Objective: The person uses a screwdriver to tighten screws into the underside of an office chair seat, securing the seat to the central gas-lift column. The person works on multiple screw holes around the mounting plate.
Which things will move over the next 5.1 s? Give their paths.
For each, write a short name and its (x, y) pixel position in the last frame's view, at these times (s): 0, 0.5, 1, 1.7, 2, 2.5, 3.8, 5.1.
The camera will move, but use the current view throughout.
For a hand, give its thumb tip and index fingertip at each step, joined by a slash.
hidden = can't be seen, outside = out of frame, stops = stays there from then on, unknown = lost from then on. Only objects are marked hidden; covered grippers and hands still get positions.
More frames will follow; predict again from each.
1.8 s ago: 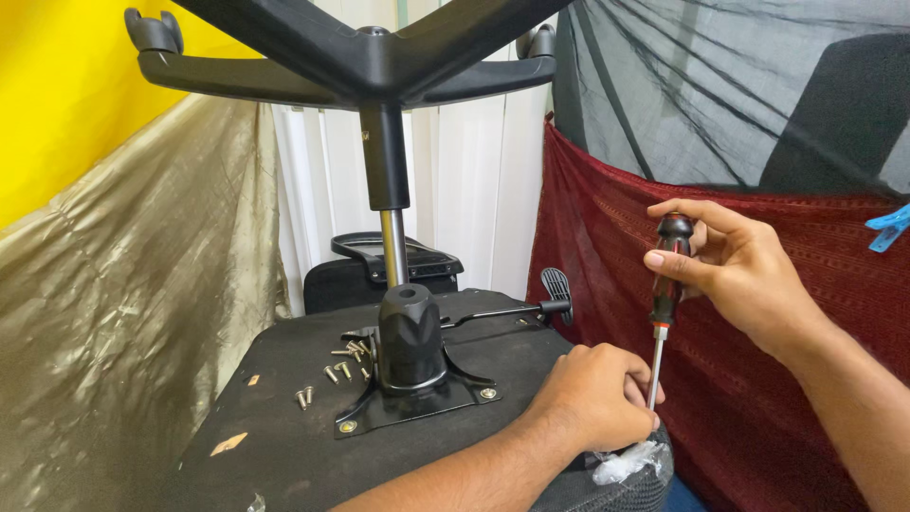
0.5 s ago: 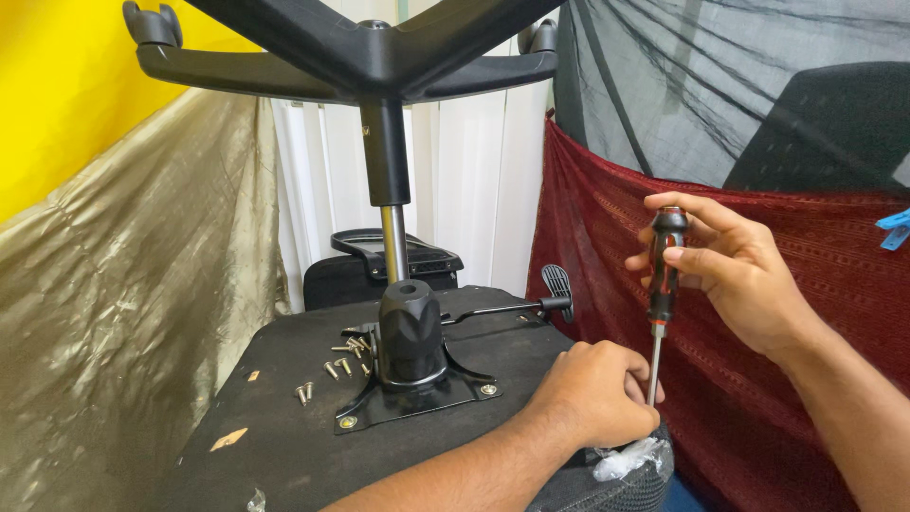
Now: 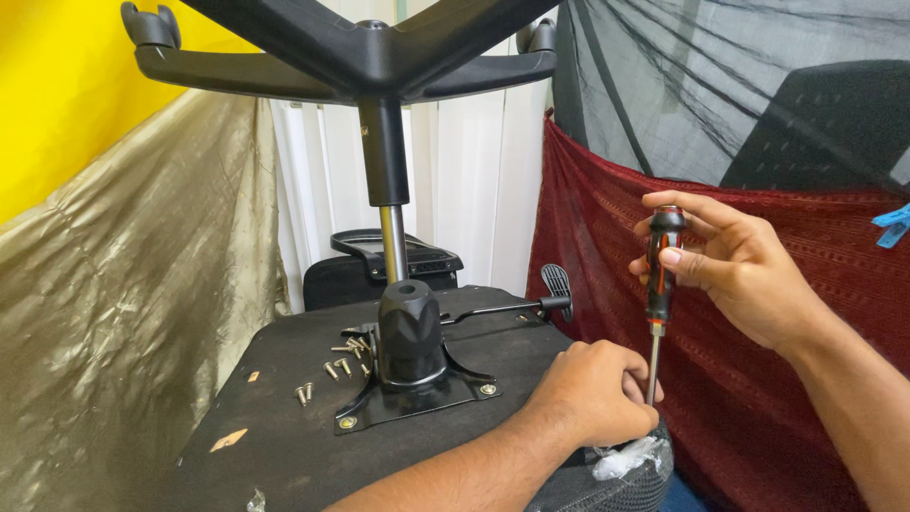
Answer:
black and red screwdriver: (658, 303) (659, 302) (665, 302) (657, 305) (655, 306) (643, 313) (309, 385) (115, 365)
small silver screw: (331, 371) (331, 371) (331, 371) (331, 371) (331, 371) (334, 371) (182, 448) outside
left hand: (642, 411)/(649, 401) (643, 412)/(649, 404) (635, 404)/(651, 402) (608, 417)/(616, 395) (381, 336)/(384, 332) (334, 370)/(325, 365) (177, 426)/(182, 408) outside/(176, 446)
right hand: (664, 256)/(647, 206) (659, 259)/(648, 208) (644, 261)/(652, 216) (659, 249)/(631, 203) (643, 253)/(626, 208) (623, 260)/(602, 213) (257, 297)/(249, 238) (89, 269)/(133, 173)

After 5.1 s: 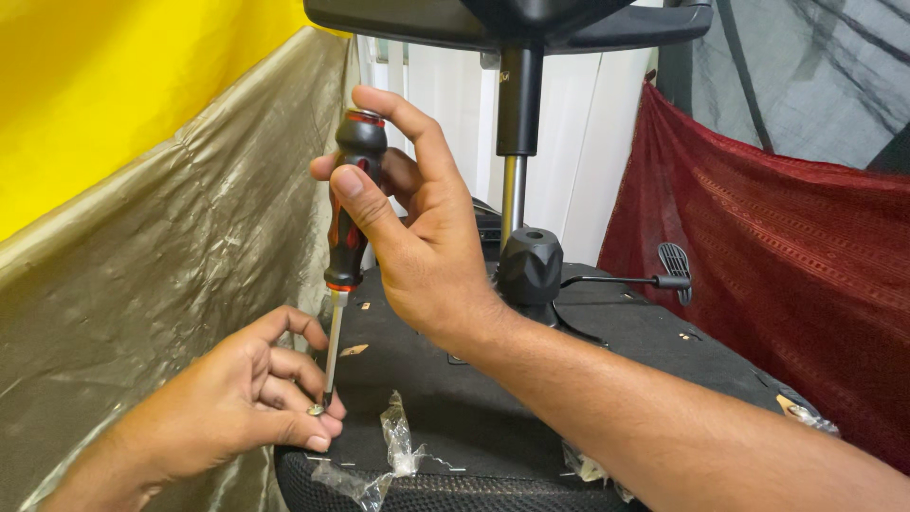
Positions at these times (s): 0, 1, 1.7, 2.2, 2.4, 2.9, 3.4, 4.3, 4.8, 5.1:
black and red screwdriver: (344, 259) (291, 263) (284, 262) (302, 268) (288, 267) (283, 275) (278, 278) (292, 280) (309, 280) (295, 279)
small silver screw: (316, 411) (310, 435) (312, 441) (312, 452) (312, 452) (312, 454) (307, 452) stops
left hand: (319, 434)/(324, 350) (319, 415)/(342, 402) (331, 421)/(330, 400) (332, 431)/(334, 419) (331, 424)/(337, 392) (328, 428)/(347, 371) (326, 419)/(348, 385) (333, 414)/(352, 392) stops
right hand: (341, 180)/(362, 109) (263, 193)/(277, 98) (269, 196)/(258, 92) (267, 208)/(276, 107) (272, 191)/(254, 97) (247, 220)/(239, 104) (259, 177)/(232, 99) (281, 175)/(245, 100) (274, 182)/(273, 129) (290, 162)/(247, 99)

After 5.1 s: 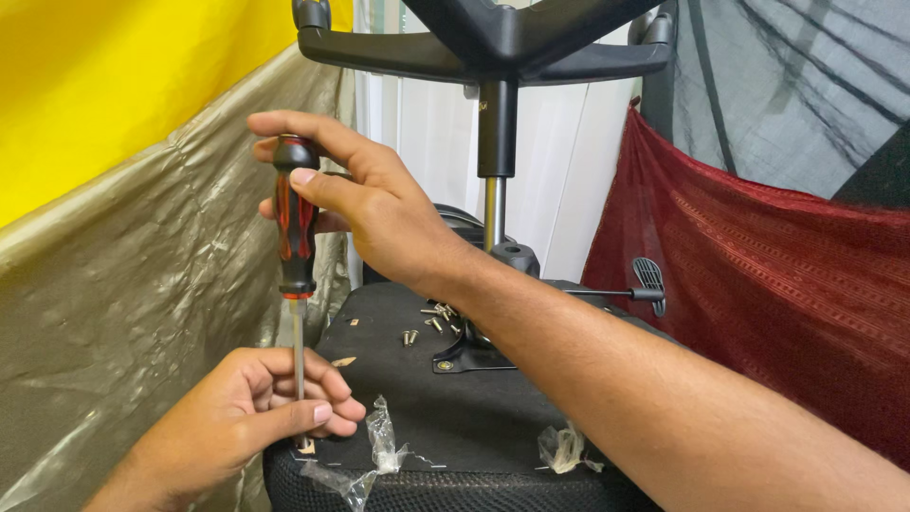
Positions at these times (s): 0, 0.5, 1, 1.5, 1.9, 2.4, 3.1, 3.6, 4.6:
left hand: (327, 408)/(345, 390) (327, 409)/(346, 386) (327, 411)/(348, 393) (329, 410)/(347, 388) (330, 411)/(349, 390) (332, 407)/(350, 392) (330, 382)/(352, 330) (340, 406)/(360, 390) (343, 408)/(364, 391)
right hand: (296, 176)/(260, 120) (267, 190)/(280, 124) (262, 191)/(244, 128) (257, 181)/(222, 121) (250, 197)/(255, 149) (265, 192)/(228, 121) (279, 181)/(233, 110) (257, 213)/(247, 153) (269, 194)/(229, 134)

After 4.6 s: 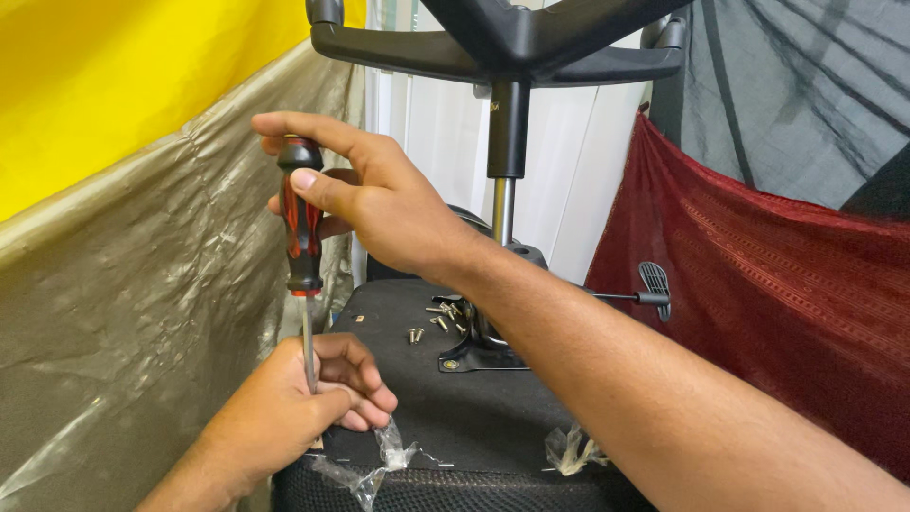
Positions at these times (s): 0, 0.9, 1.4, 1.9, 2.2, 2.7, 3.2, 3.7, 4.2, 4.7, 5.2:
right hand: (292, 181)/(256, 121) (285, 179)/(261, 131) (282, 207)/(256, 115) (276, 213)/(271, 138) (276, 219)/(233, 112) (298, 194)/(293, 147) (270, 193)/(260, 144) (278, 184)/(237, 122) (283, 173)/(259, 140) (277, 192)/(271, 148) (285, 195)/(260, 131)

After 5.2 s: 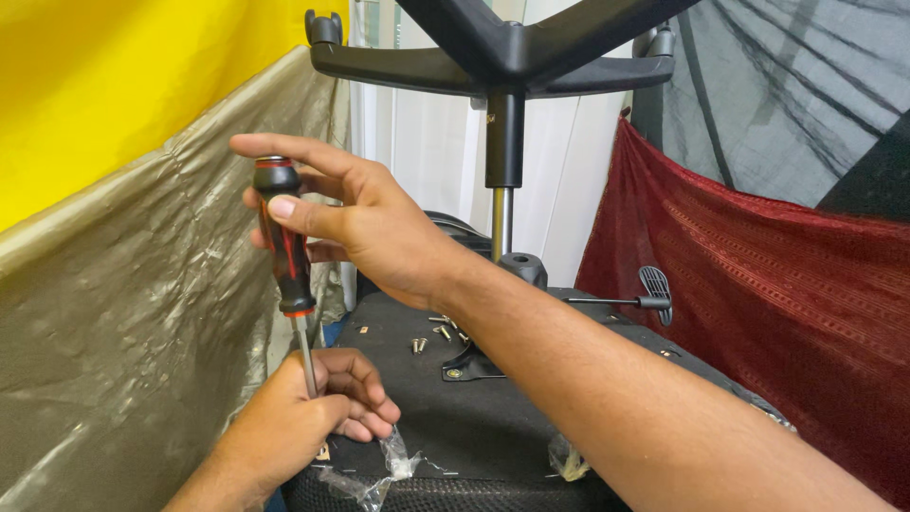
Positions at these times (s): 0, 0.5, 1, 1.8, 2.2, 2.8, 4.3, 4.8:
right hand: (278, 213)/(250, 149) (291, 205)/(256, 150) (289, 198)/(258, 150) (302, 177)/(254, 161) (270, 185)/(254, 158) (247, 204)/(229, 159) (288, 201)/(249, 148) (287, 209)/(257, 152)

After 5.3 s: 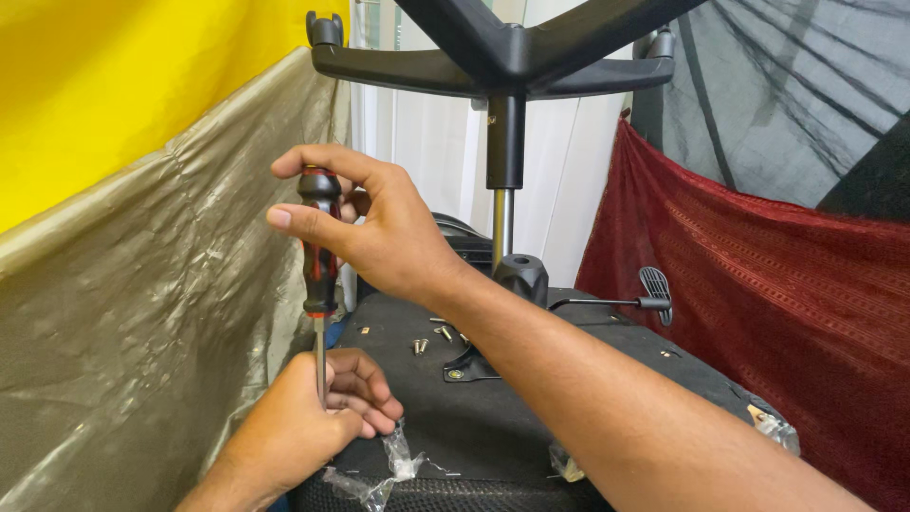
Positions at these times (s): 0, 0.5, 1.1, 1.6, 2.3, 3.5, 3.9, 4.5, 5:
black and red screwdriver: (320, 303) (310, 303) (315, 300) (305, 306) (312, 305) (296, 307) (300, 310) (289, 312) (293, 306)
right hand: (276, 218)/(276, 180) (282, 213)/(260, 156) (308, 205)/(282, 153) (255, 227)/(269, 179) (253, 226)/(267, 179) (279, 218)/(224, 154) (238, 229)/(233, 184) (238, 233)/(213, 179) (269, 221)/(231, 150)

